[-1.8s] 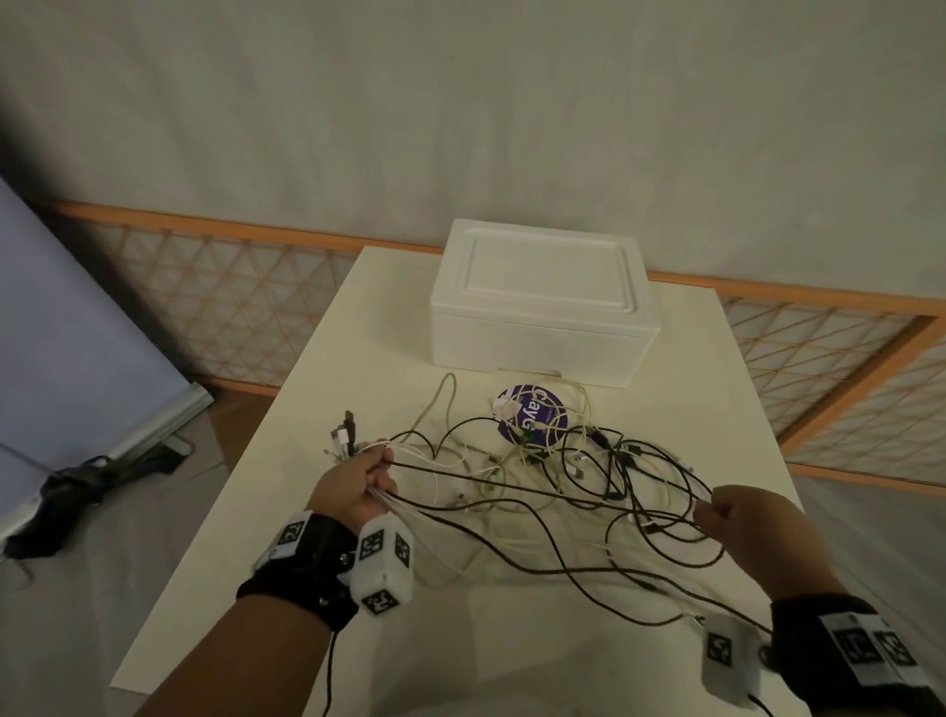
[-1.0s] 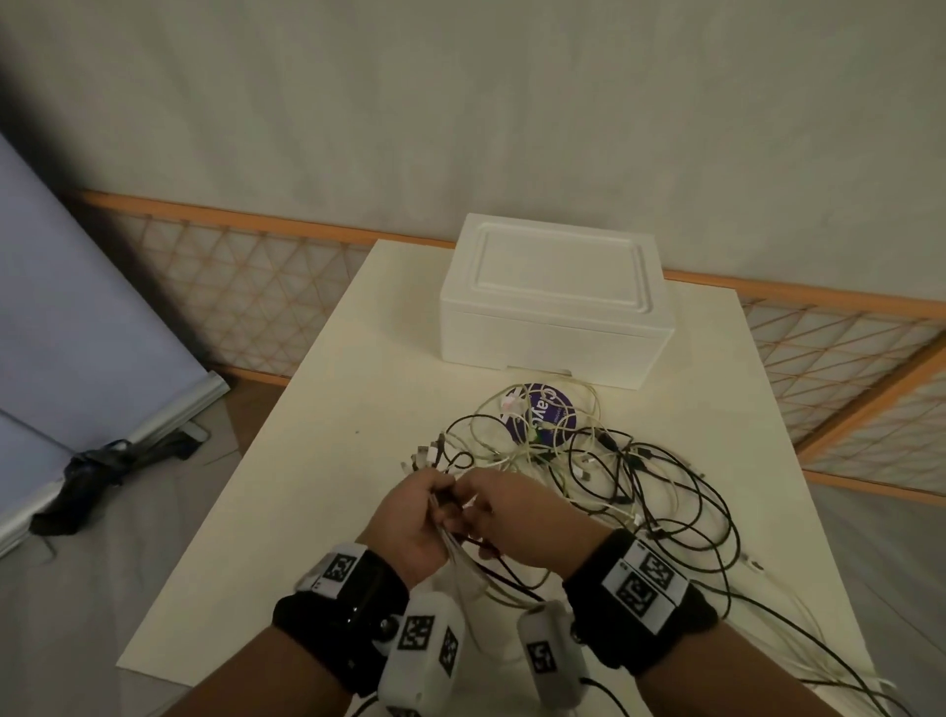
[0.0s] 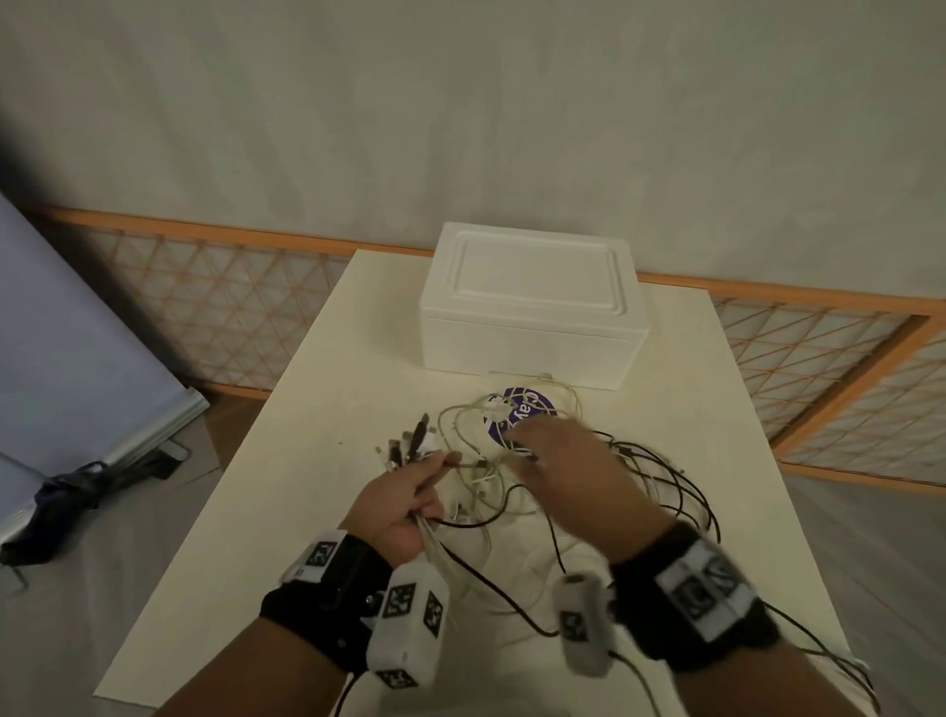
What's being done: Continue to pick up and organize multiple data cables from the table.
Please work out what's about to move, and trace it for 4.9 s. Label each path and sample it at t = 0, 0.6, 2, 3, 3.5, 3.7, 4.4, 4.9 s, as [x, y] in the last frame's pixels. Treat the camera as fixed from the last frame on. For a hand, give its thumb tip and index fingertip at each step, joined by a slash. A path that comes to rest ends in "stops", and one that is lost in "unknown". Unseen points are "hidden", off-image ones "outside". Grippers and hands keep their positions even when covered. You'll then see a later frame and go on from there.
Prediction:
bundle of black and white data cables: [443, 544] [433, 543] [333, 558] [424, 557] [373, 587] [434, 581] [396, 594] [356, 567]
black data cable: [485, 464] [452, 442] [547, 498] [482, 487] [540, 444] [488, 499] hidden hidden
left hand: [441, 455]/[450, 463] [395, 441]/[405, 483] [272, 477]/[251, 518] [450, 449]/[468, 463] [384, 477]/[390, 499] [459, 470]/[471, 473] [421, 488]/[387, 513] [230, 467]/[207, 526]
right hand: [512, 454]/[502, 435] [458, 462]/[464, 469] [683, 462]/[697, 458] [508, 477]/[511, 495] [605, 452]/[602, 449] [487, 493]/[490, 485] [604, 509]/[630, 444] [555, 562]/[559, 557]

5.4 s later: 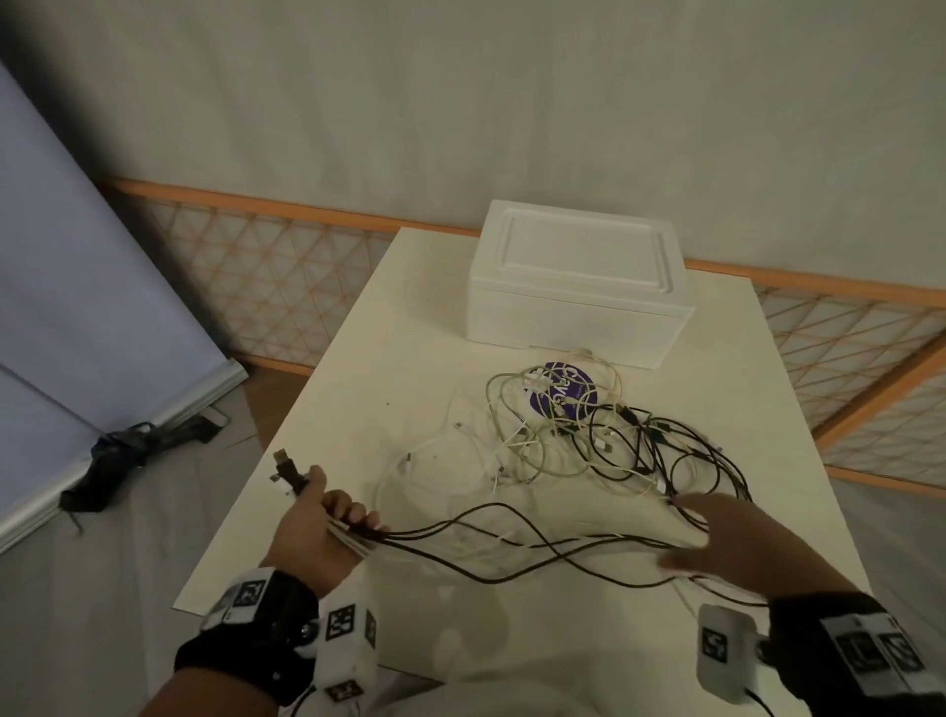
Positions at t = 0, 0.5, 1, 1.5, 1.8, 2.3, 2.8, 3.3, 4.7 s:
bundle of black and white data cables: [406, 540] [377, 528] [404, 461] [411, 425] [352, 441] [393, 463] [393, 412] [450, 422] [402, 452]
white data cable: [451, 436] [450, 413] [493, 330] [431, 395] [435, 399] [477, 362] [441, 213] [496, 288] [723, 392]
left hand: [315, 464]/[332, 515] [372, 471]/[346, 481] [388, 387]/[409, 408] [387, 360]/[396, 372] [314, 369]/[291, 391] [445, 393]/[451, 405] [356, 301]/[411, 325] [486, 344]/[496, 343] [394, 353]/[410, 377]
right hand: [651, 570]/[669, 501] [474, 436]/[473, 438] [502, 346]/[501, 356] [453, 403]/[453, 406] [559, 378]/[568, 386] [469, 360]/[483, 372] [545, 341]/[550, 356] [495, 348]/[505, 343] [740, 476]/[810, 473]

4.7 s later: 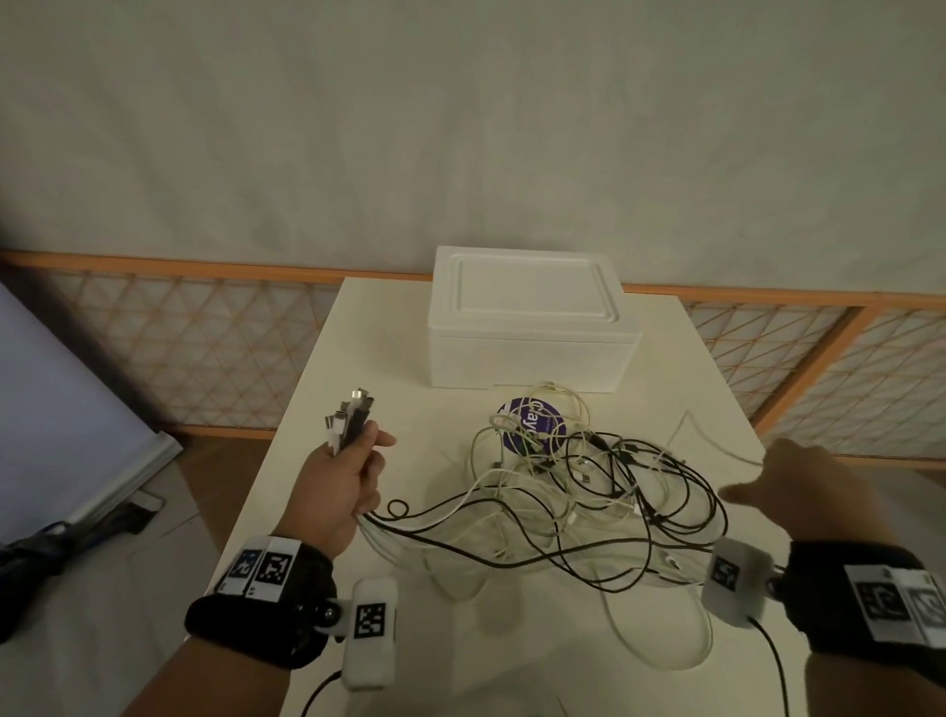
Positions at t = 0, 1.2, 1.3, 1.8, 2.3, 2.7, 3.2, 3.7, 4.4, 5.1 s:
bundle of black and white data cables: [392, 526] [441, 612] [444, 622] [475, 585] [521, 551] [517, 500] [464, 506] [407, 514] [410, 567] [353, 553]
off-white data cable: hidden [450, 529] [450, 529] [539, 505] [583, 488] [493, 377] [438, 378] [457, 483] [484, 525] [498, 522]
left hand: [370, 422]/[390, 444] [374, 508]/[363, 546] [394, 516]/[382, 556] [450, 479]/[467, 510] [551, 468]/[558, 476] [488, 419]/[504, 454] [425, 424]/[444, 455] [330, 421]/[331, 463] [465, 474]/[465, 488] [351, 438]/[365, 445]
right hand: [715, 493]/[773, 480] [644, 545]/[674, 566] [625, 535]/[630, 534] [581, 502]/[578, 503] [596, 425]/[580, 421] [518, 503]/[511, 471] [477, 490]/[486, 501] [517, 474]/[544, 480] [458, 484]/[477, 467] [653, 442]/[647, 450]

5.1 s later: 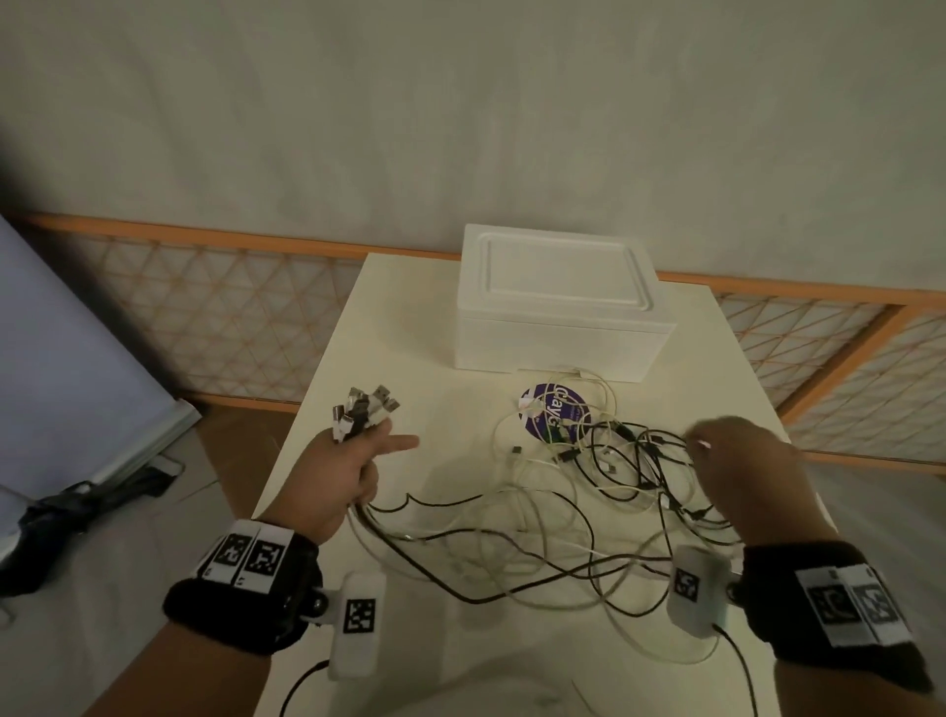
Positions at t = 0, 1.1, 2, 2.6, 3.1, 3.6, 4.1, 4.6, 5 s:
bundle of black and white data cables: [384, 532] [435, 590] [462, 545] [483, 542] [481, 527] [420, 527] [413, 554] [373, 502] [392, 513]
cream data cable: hidden [559, 473] [559, 473] [538, 463] [509, 409] [495, 472] [484, 465] [449, 426] [555, 293]
left hand: [383, 417]/[397, 425] [362, 494]/[349, 529] [441, 437]/[465, 471] [492, 442]/[515, 459] [496, 431]/[503, 461] [403, 422]/[370, 462] [417, 430]/[433, 450] [335, 363]/[350, 399] [396, 387]/[404, 411]
right hand: [690, 436]/[682, 443] [704, 575]/[741, 588] [605, 465]/[600, 470] [544, 450]/[524, 437] [503, 428]/[517, 393] [525, 462]/[529, 459] [501, 457]/[514, 461] [565, 460]/[560, 469] [621, 343]/[606, 350]

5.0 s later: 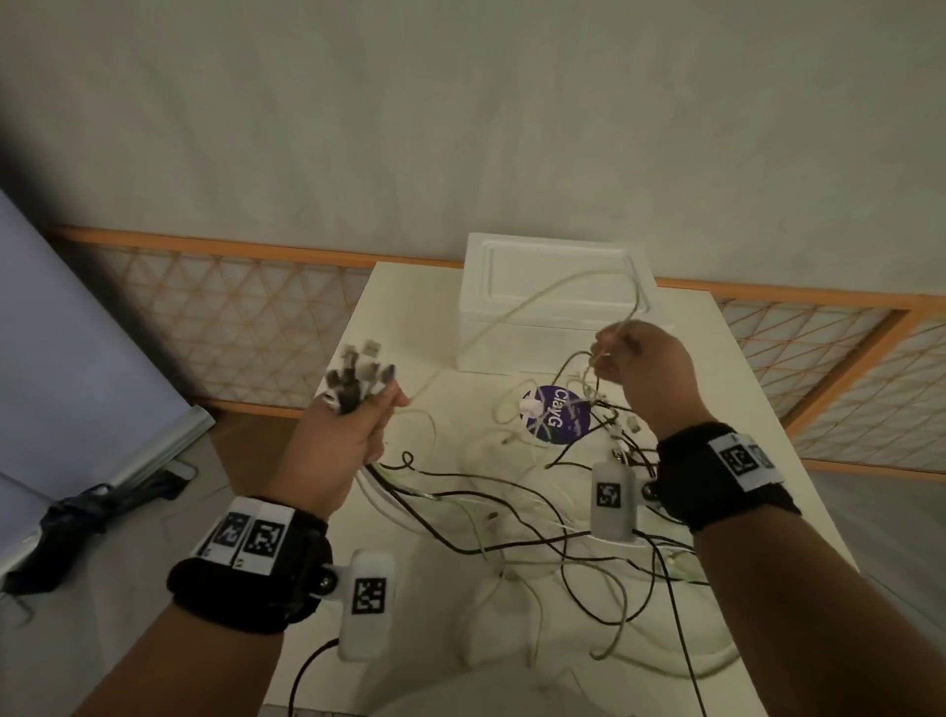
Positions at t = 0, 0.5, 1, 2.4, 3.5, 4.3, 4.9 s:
bundle of black and white data cables: [392, 495] [459, 507] [414, 500] [508, 545] [489, 661] [463, 591] [484, 510]
cream data cable: [547, 291] [599, 262] [588, 330] hidden hidden hidden hidden
white data cable: hidden hidden hidden [515, 436] [532, 521] [522, 540] [535, 415]
left hand: [396, 378]/[404, 401] [518, 419]/[516, 418] [414, 403]/[424, 418] [392, 426]/[391, 484] [446, 549]/[456, 603] [448, 496]/[455, 530] [479, 425]/[484, 433]
right hand: [612, 340]/[598, 346] [582, 297]/[576, 299] [719, 328]/[716, 334] [708, 555]/[718, 538] [542, 567]/[525, 555] [546, 546]/[544, 547] [478, 435]/[478, 433]

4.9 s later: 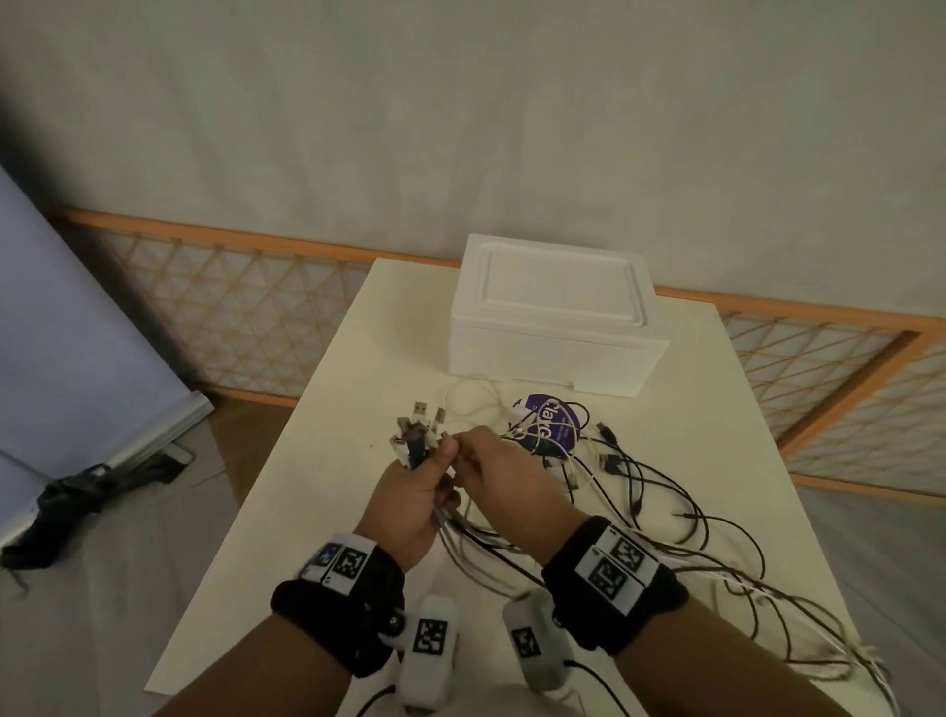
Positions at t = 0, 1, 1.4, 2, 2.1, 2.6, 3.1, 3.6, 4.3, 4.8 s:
bundle of black and white data cables: [455, 528] [419, 531] [421, 503] [358, 541] [359, 548] [450, 522] [468, 523] [465, 524] [474, 508] [466, 543]
white data cable: [510, 436] [444, 449] [434, 475] [520, 461] [543, 455] [543, 465] [668, 394] [682, 392] hidden hidden
tangle of black and white cables: [606, 466] [606, 466] [606, 466] [556, 460] [562, 464] [554, 485] stops
left hand: [456, 441]/[462, 448] [415, 425]/[447, 448] [405, 423]/[415, 465] [330, 446]/[308, 481] [322, 455]/[300, 486] [494, 448]/[495, 454] [488, 445]/[478, 455] [445, 447]/[429, 462] [441, 407]/[439, 456] [375, 442]/[385, 501]
right hand: [454, 451]/[456, 448] [432, 486]/[442, 493] [459, 481]/[455, 469] [585, 398]/[607, 413] [586, 414]/[616, 440] [491, 430]/[495, 440] [687, 342]/[686, 339] [715, 371]/[735, 319] [676, 486]/[684, 459] [588, 592]/[579, 575]

